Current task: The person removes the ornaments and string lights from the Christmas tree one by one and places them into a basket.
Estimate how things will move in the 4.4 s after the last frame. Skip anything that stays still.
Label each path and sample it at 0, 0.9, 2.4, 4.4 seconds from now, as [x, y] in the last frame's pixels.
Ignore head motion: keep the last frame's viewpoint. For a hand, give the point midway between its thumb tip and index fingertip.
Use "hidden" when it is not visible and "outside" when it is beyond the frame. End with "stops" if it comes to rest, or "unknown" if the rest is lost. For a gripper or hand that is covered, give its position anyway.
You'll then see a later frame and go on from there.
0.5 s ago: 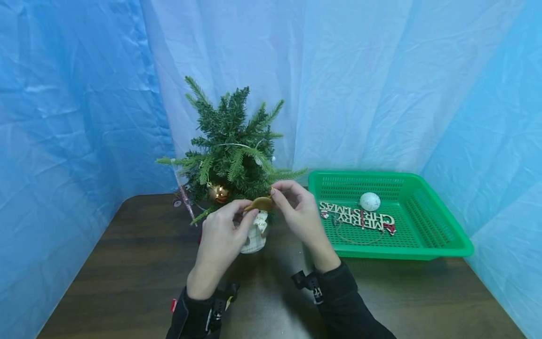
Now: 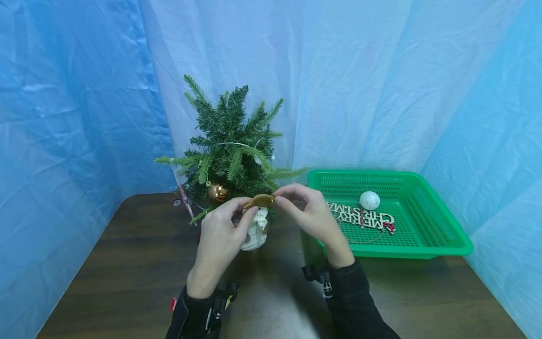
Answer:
wooden snowman ornament: [257, 225] [261, 225] [371, 199] hidden
left hand: [253, 205] [258, 205] [303, 230] [327, 250]
right hand: [273, 199] [266, 206] [366, 183] unknown

